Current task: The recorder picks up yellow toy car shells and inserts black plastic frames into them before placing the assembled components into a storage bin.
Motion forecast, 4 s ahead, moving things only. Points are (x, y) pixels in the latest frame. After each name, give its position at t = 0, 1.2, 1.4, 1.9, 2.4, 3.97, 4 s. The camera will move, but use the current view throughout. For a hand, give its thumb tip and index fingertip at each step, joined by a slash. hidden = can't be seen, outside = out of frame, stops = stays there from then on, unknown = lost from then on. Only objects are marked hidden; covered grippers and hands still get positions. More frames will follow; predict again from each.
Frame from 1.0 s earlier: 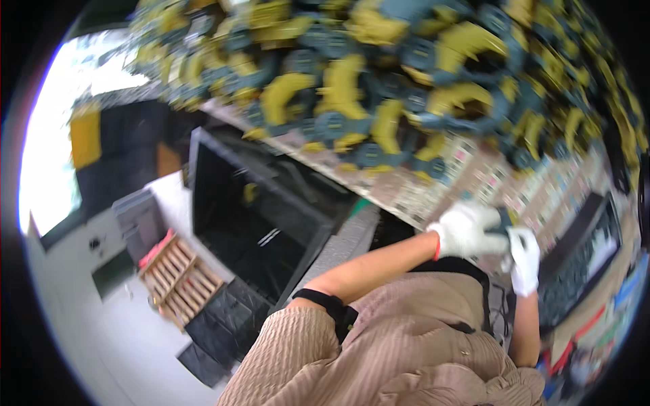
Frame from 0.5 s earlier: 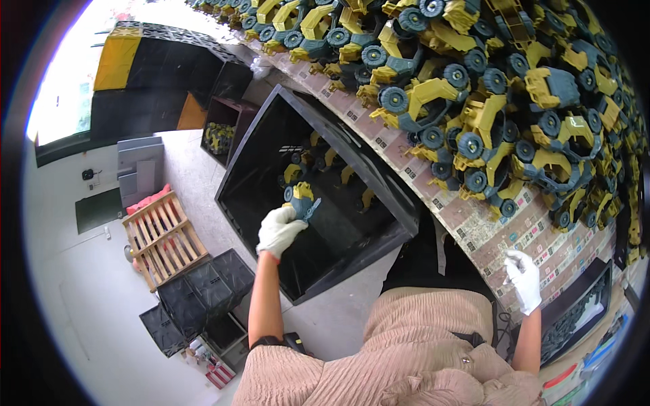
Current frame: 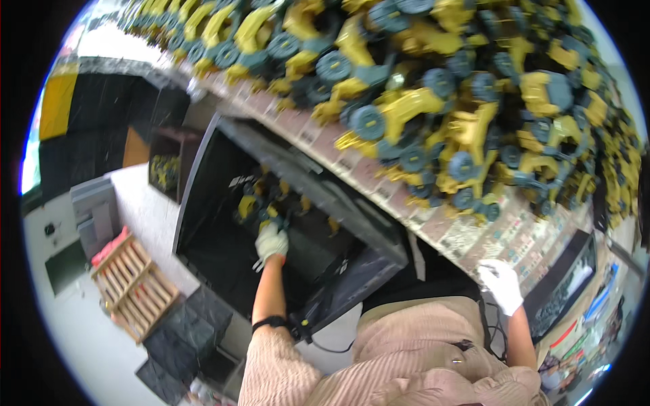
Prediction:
yellow and gray toy car: hidden (479, 80) (490, 83) (512, 229) (514, 251) (504, 248) (504, 247)
small black plastic frame: hidden hidden hidden (567, 255) (513, 268) hidden hidden
left hand: (280, 232)/(276, 227) (432, 118)/(439, 114) (441, 116)/(445, 110) (521, 235)/(507, 218) (504, 266)/(496, 253) (504, 265)/(489, 261) (506, 265)/(490, 260)
right hand: (482, 272)/(480, 264) (536, 284)/(532, 276) (565, 291)/(564, 287) (563, 257)/(561, 262) (515, 271)/(504, 269) (504, 245)/(502, 259) (504, 246)/(501, 259)

